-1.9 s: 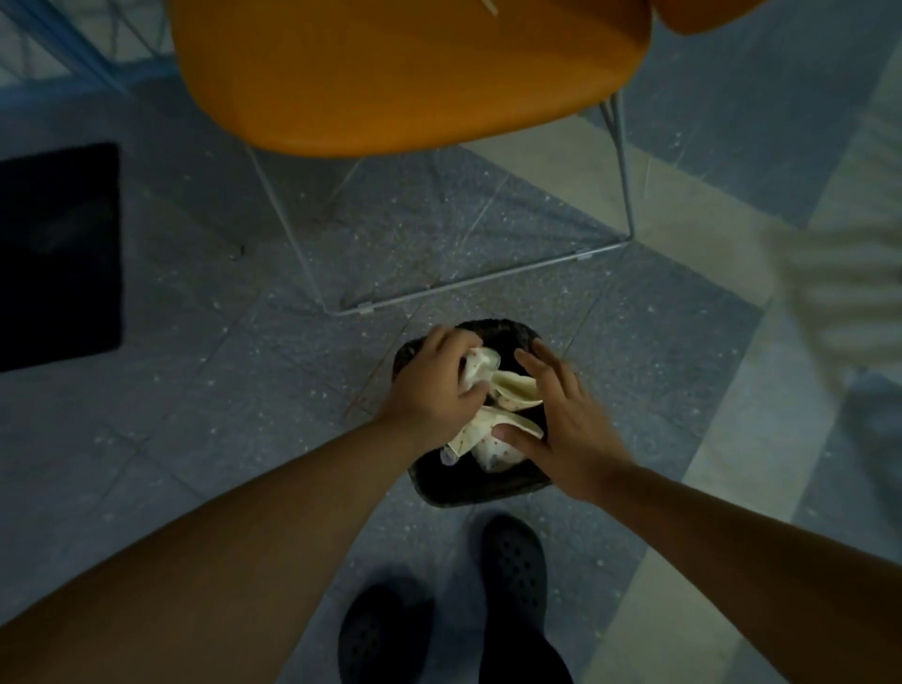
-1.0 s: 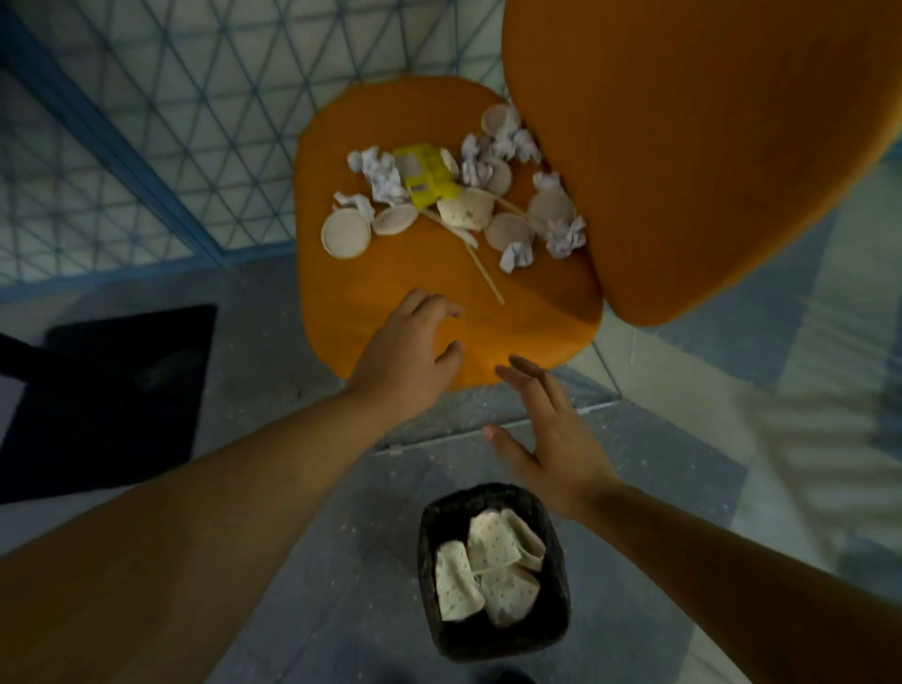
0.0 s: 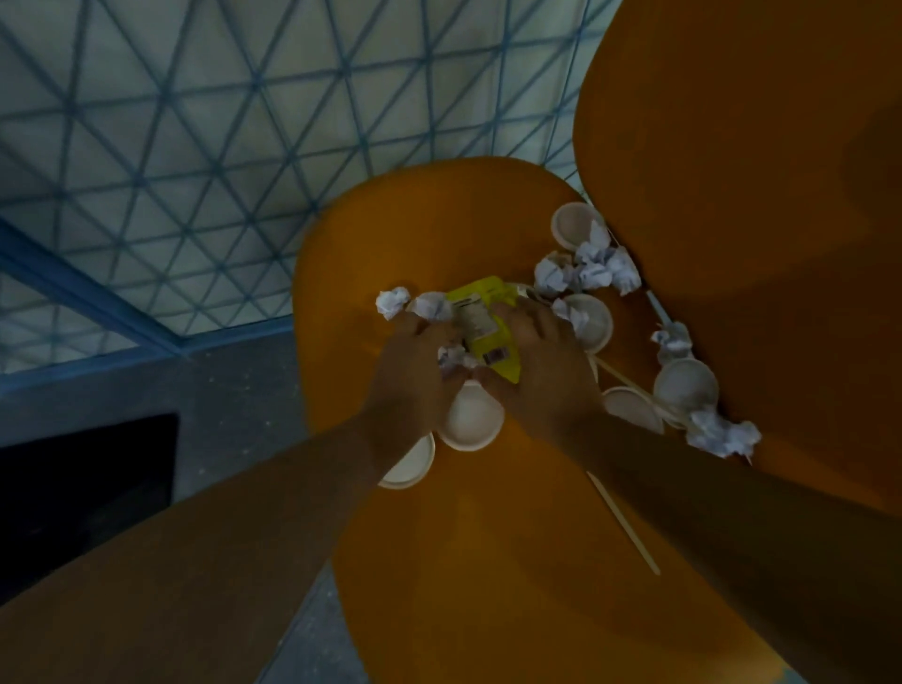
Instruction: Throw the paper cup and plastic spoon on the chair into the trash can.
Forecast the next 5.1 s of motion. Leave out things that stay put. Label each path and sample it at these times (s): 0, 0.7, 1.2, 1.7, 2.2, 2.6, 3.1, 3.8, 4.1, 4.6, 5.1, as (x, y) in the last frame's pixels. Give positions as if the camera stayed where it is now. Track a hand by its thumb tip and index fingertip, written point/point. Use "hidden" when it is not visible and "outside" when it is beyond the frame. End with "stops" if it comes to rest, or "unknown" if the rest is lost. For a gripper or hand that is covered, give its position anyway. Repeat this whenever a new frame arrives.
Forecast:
yellow wrapper: (488, 324) (598, 344) outside outside outside outside outside stops
crumpled white paper: (452, 355) (490, 343) (615, 683) outside outside outside outside stops
round white lid: (407, 461) (407, 461) (407, 461) (407, 461) (407, 461) (407, 461) (407, 461) (407, 461) (407, 461) (394, 449) (452, 513)
round white lid: (471, 419) (471, 419) (471, 419) (471, 419) (471, 419) (471, 419) (471, 419) (471, 419) (471, 419) (460, 435) (532, 539)
left hand: (472, 369)/(457, 340) (525, 360)/(512, 328) outside outside outside outside outside (479, 551)/(465, 494) (449, 482)/(381, 395) (431, 473)/(388, 413) (452, 516)/(448, 481)
right hand: (475, 363)/(497, 296) (593, 381)/(605, 341) outside outside outside outside outside (587, 639)/(572, 604) (481, 507)/(470, 458) (437, 457)/(442, 381) (495, 563)/(516, 462)

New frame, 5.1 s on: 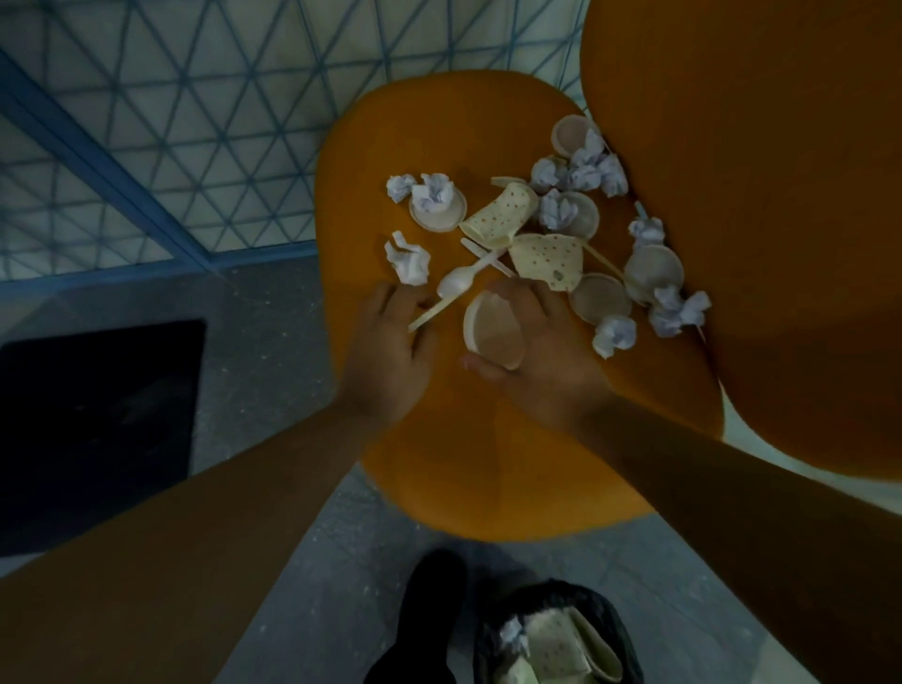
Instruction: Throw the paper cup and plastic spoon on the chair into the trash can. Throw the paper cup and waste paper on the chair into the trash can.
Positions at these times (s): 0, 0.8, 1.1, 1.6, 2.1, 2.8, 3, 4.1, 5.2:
round white lid: (433, 312) (560, 674) (536, 672) outside stops
round white lid: (495, 331) outside outside stops
crumpled white paper scrap: (407, 260) (407, 260) (407, 260) (407, 260) (407, 260) (417, 259) (405, 242) (436, 245) (554, 676)
crumpled white paper balls: (433, 192) (433, 192) (433, 192) (433, 192) (433, 192) (433, 192) (430, 191) (493, 260) outside
left hand: (434, 321)/(433, 302) (548, 679)/(560, 631) (542, 673)/(528, 620) (569, 608)/(557, 566) (591, 412)/(576, 376) (433, 259)/(417, 246) (413, 250)/(407, 244) (455, 254)/(448, 239) outside/(562, 638)
right hand: (465, 357)/(489, 282) outside/(585, 679) outside/(587, 673) outside/(595, 623) (642, 516)/(625, 466) (459, 212)/(461, 188) (411, 179)/(413, 148) (474, 263)/(481, 228) outside

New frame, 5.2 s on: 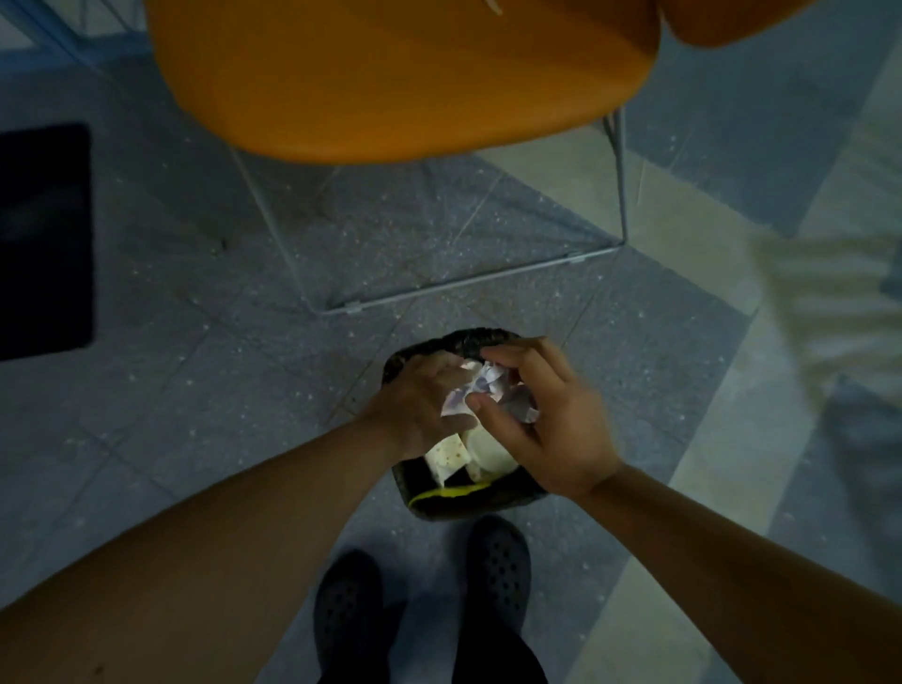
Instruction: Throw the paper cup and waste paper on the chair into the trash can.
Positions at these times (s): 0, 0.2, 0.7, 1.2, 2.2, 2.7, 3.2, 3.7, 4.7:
crumpled white paper balls: (500, 386) (491, 412) (460, 462) (460, 462) (460, 462) (460, 462) (460, 462) (460, 462) hidden
crushed dotted paper cup: outside outside outside outside outside outside outside outside (463, 378)
crumpled white paper wad: outside outside outside outside outside outside outside outside (479, 452)
left hand: (477, 416)/(472, 367) (456, 404)/(464, 362) (446, 370)/(443, 334) outside outside outside outside outside (459, 402)/(451, 366)
right hand: (480, 392)/(489, 350) (472, 428)/(482, 385) (463, 431)/(472, 367) (507, 102)/(502, 33) outside outside outside outside (517, 442)/(516, 405)

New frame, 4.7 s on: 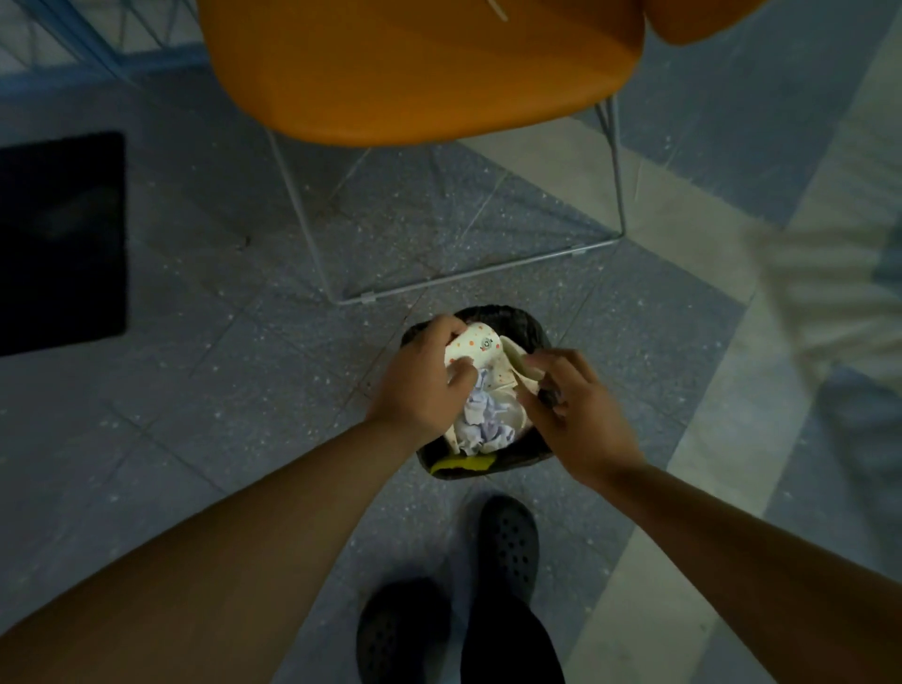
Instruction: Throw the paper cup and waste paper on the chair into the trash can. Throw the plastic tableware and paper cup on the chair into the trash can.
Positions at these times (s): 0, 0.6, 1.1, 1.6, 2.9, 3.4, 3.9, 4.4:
round white lid: outside outside outside outside outside outside outside (457, 221)
crumpled white paper clump: outside outside outside outside outside outside outside (561, 263)
left hand: (471, 359)/(464, 329) (467, 325)/(461, 280) outside outside outside outside outside (483, 259)/(433, 183)
right hand: (523, 395)/(522, 363) (512, 364)/(511, 323) outside outside outside outside outside (552, 286)/(545, 231)

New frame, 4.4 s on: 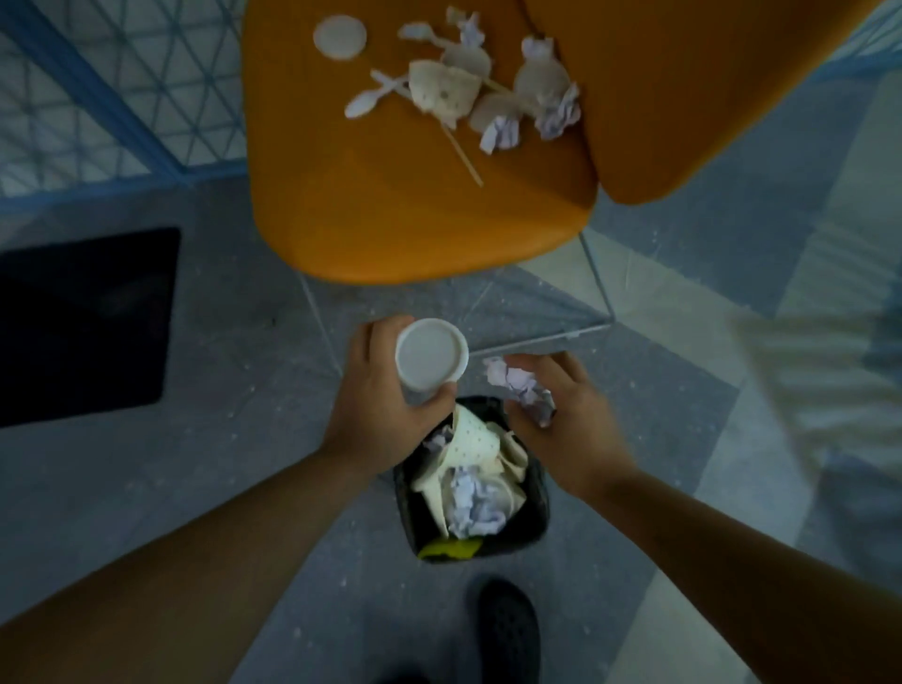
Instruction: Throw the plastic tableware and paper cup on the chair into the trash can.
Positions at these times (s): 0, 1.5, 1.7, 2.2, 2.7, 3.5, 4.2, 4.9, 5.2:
round white lid: (431, 355) (454, 506) stops
crumpled white paper clump: (520, 386) (492, 498) stops
white plastic spoon: (366, 100) (366, 100) (366, 100) (366, 100) (358, 35) outside (392, 273) (402, 454) (401, 462)
white plastic fork: (421, 32) (421, 32) (421, 32) (421, 32) (419, 30) outside (507, 335) (470, 384) (438, 390)
left hand: (454, 383)/(415, 323) (440, 259)/(432, 211) (419, 184)/(408, 141) (387, 109)/(374, 71) (352, 34)/(347, 52) outside (407, 270)/(404, 273) (399, 450)/(397, 450) (409, 463)/(394, 424)
right hand: (513, 405)/(505, 361) (468, 297)/(466, 247) (461, 213)/(457, 171) (428, 81)/(423, 56) (407, 28)/outside outside (496, 316)/(489, 264) (449, 404)/(451, 364) (416, 407)/(416, 367)

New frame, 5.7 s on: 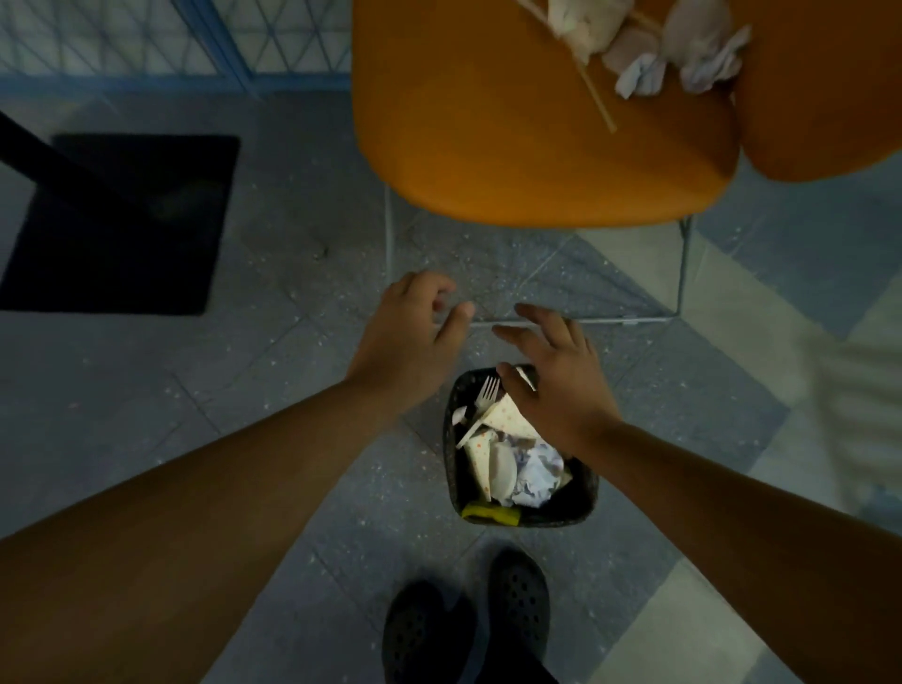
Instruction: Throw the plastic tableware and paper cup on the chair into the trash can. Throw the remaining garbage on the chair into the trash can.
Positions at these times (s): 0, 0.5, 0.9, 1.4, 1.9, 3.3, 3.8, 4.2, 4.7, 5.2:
round white lid: outside outside outside outside outside (486, 466) hidden hidden hidden hidden
small crumpled paper scraps: outside outside outside outside outside (576, 440) (533, 460) (545, 456) (545, 456) hidden
left hand: (467, 303)/(454, 287) outside outside outside outside (500, 505)/(496, 446) (484, 473)/(487, 419) (487, 313)/(492, 269) outside (618, 6)/outside
right hand: (502, 365)/(498, 327) (597, 45)/(588, 8) outside outside outside (556, 437)/(555, 414) (519, 462)/(520, 423) (555, 381)/(542, 350) (676, 67)/(664, 28) (637, 69)/(694, 11)

